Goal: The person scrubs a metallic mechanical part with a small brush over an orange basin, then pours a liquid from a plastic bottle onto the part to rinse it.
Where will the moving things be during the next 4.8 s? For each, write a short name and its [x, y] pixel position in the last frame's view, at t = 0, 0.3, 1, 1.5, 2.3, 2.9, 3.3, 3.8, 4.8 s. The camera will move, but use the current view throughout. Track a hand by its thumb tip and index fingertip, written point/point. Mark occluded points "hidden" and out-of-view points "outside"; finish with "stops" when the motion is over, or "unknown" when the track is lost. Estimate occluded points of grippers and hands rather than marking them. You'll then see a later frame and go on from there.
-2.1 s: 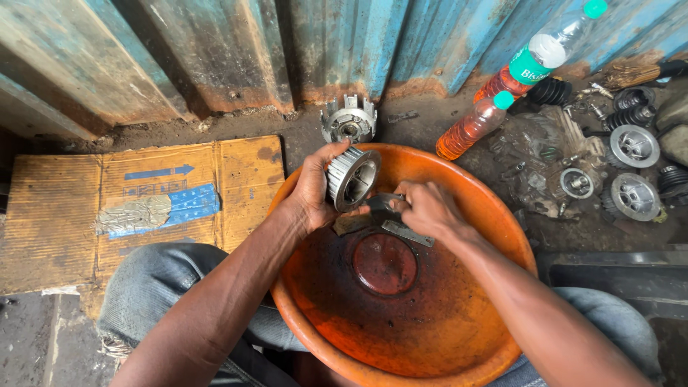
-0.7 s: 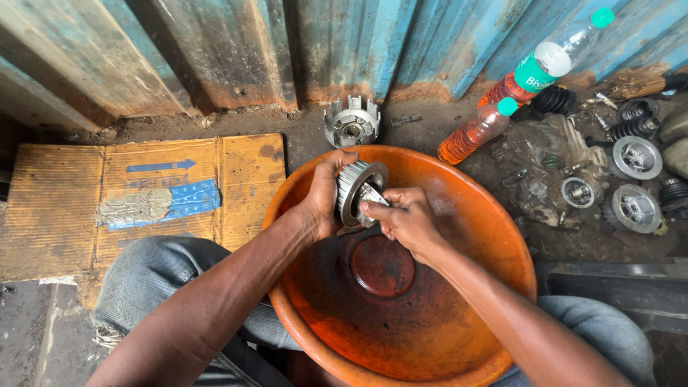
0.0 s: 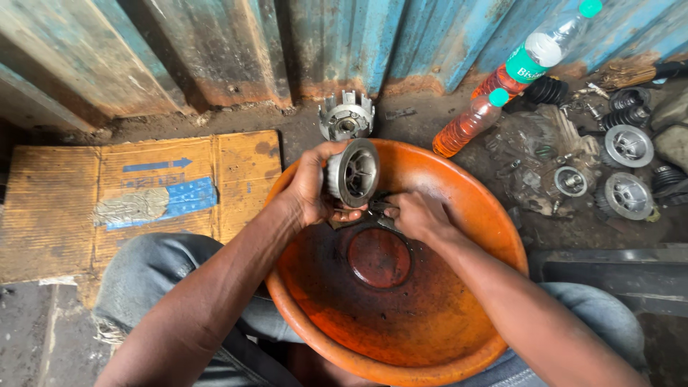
ribbed metal clutch hub: [353, 173] [353, 175] [361, 182] [360, 182] [360, 184] [356, 188] [356, 184] [356, 191] [357, 184]
small flat scrubbing brush: [382, 207] [403, 183] [369, 192] [367, 195] [379, 196] [371, 197] [373, 196] [375, 190] [392, 174]
left hand: [340, 140]/[365, 172] [345, 138]/[368, 172] [363, 150]/[373, 170] [361, 143]/[373, 169] [362, 155]/[370, 170] [356, 155]/[370, 178] [351, 145]/[371, 175] [357, 156]/[366, 185] [351, 148]/[368, 184]
right hand: [391, 210]/[387, 204] [403, 193]/[413, 187] [372, 202]/[380, 198] [375, 201]/[378, 199] [381, 205]/[388, 196] [371, 206]/[377, 202] [380, 205]/[385, 203] [371, 205]/[383, 208] [395, 181]/[402, 177]

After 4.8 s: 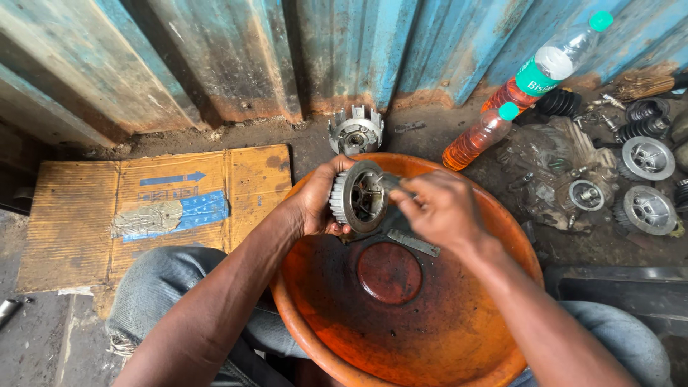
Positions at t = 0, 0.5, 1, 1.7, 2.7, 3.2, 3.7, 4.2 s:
ribbed metal clutch hub: [359, 197] [363, 205] [358, 197] [369, 207] [399, 236] [374, 197] [372, 191] [375, 189]
small flat scrubbing brush: [393, 186] [381, 199] [390, 200] [413, 190] [401, 187] [387, 200] [370, 209] [366, 216]
left hand: [353, 161]/[370, 197] [365, 168]/[379, 193] [355, 164]/[374, 182] [385, 201]/[357, 169] [392, 264]/[400, 202] [370, 176]/[370, 186] [367, 174]/[379, 186] [367, 176]/[376, 184]
right hand: [397, 194]/[403, 189] [388, 207]/[394, 203] [393, 209]/[404, 215] [413, 204]/[423, 211] [411, 197]/[420, 199] [389, 209]/[400, 218] [375, 220]/[392, 230] [370, 227]/[388, 236]

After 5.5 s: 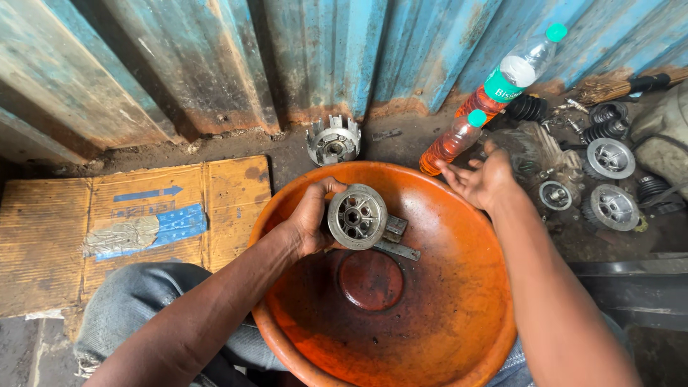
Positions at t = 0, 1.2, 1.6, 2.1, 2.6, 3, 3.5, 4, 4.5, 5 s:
ribbed metal clutch hub: [357, 217] [343, 216] [351, 220] [348, 211] [366, 231] stops
unlabeled plastic bottle of orange liquid: [453, 143] [388, 120] [411, 106] [473, 148] [471, 157] [471, 170] [470, 170] [482, 171] stops
left hand: [342, 183]/[366, 203] [350, 193]/[364, 210] [357, 196]/[364, 218] [342, 203]/[329, 206] [369, 182]/[377, 202] [384, 180]/[398, 200] [379, 197]/[388, 202] [388, 191]/[394, 192] [383, 197]/[389, 185] [373, 193]/[379, 199]
right hand: [491, 142]/[470, 158] [405, 107]/[398, 127] [435, 92]/[422, 105] [493, 126]/[464, 154] [436, 170]/[451, 140] [451, 164]/[466, 134] [432, 161]/[455, 143] [430, 158]/[458, 137] stops

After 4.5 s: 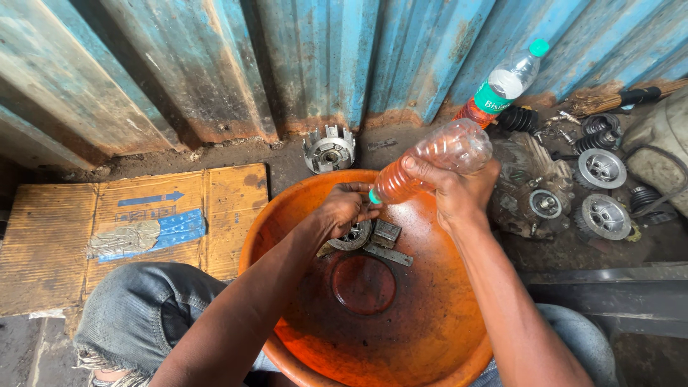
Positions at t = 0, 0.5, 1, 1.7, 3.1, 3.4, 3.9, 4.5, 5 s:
unlabeled plastic bottle of orange liquid: [434, 162] [428, 162] [432, 161] [409, 169] [409, 171] [413, 164] [404, 169] [378, 181] [391, 179]
left hand: [370, 201]/[377, 190] [362, 198]/[366, 203] [370, 201]/[379, 203] [354, 187]/[360, 203] [347, 182]/[347, 196] [358, 199]/[358, 198] [325, 187]/[330, 181] [320, 211]/[322, 201] [330, 209]/[332, 208]
right hand: [410, 160]/[433, 142] [410, 161]/[435, 138] [412, 158]/[436, 137] [404, 182]/[415, 143] [400, 172]/[411, 156] [405, 165]/[419, 151] [395, 172]/[406, 155] [371, 186]/[380, 166] [386, 181]/[395, 164]

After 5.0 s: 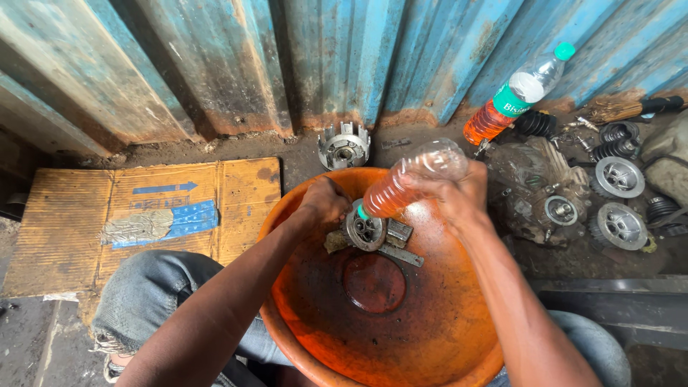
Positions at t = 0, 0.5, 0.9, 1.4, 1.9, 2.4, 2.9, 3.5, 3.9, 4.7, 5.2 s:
ribbed metal clutch hub: [365, 226] [365, 226] [365, 226] [365, 226] [365, 226] [365, 223] [371, 219] [375, 212] [386, 221] [387, 224] [384, 226]
unlabeled plastic bottle of orange liquid: [414, 178] [407, 182] [400, 192] [415, 183] [424, 174] [424, 180] [431, 178] [442, 172] [428, 175] [438, 172] [424, 183]
left hand: [348, 206]/[350, 206] [347, 206]/[352, 206] [347, 208]/[350, 206] [342, 210]/[347, 206] [341, 215]/[351, 202] [364, 258]/[358, 191] [368, 246]/[363, 183] [383, 245]/[363, 175] [384, 255]/[375, 182] [375, 255]/[381, 184] [362, 245]/[381, 175]
right hand: [410, 181]/[419, 164] [400, 186]/[408, 167] [392, 197]/[397, 176] [401, 190]/[409, 169] [408, 178]/[419, 159] [415, 183]/[420, 166] [423, 179]/[432, 161] [432, 173]/[443, 155] [418, 176]/[426, 156] [426, 173]/[435, 155] [417, 185]/[422, 165]

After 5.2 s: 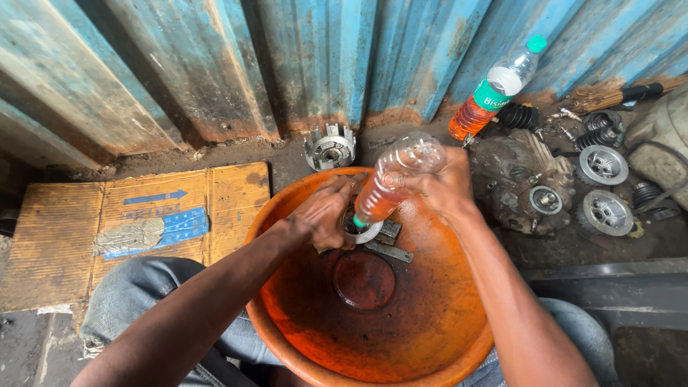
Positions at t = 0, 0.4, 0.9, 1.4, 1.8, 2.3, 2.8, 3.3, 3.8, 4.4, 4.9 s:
ribbed metal clutch hub: [363, 221] [367, 223] [372, 220] [366, 222] [362, 208] [362, 212] [360, 216] [360, 216] [366, 220] stops
left hand: [344, 242]/[360, 173] [356, 247]/[368, 171] [364, 247]/[360, 171] [358, 249]/[361, 170] [368, 234]/[341, 159] [364, 224]/[358, 158] [364, 228]/[362, 167] [357, 227]/[366, 169] [364, 230]/[367, 168] [363, 236]/[360, 163] [363, 251]/[358, 168]
right hand: [391, 180]/[395, 159] [387, 183]/[392, 162] [395, 177]/[401, 156] [388, 174]/[401, 152] [376, 181]/[388, 159] [378, 175]/[393, 156] [384, 174]/[391, 156] [382, 174]/[393, 157] [383, 170]/[392, 153] [387, 169]/[395, 150] [401, 169]/[404, 151]

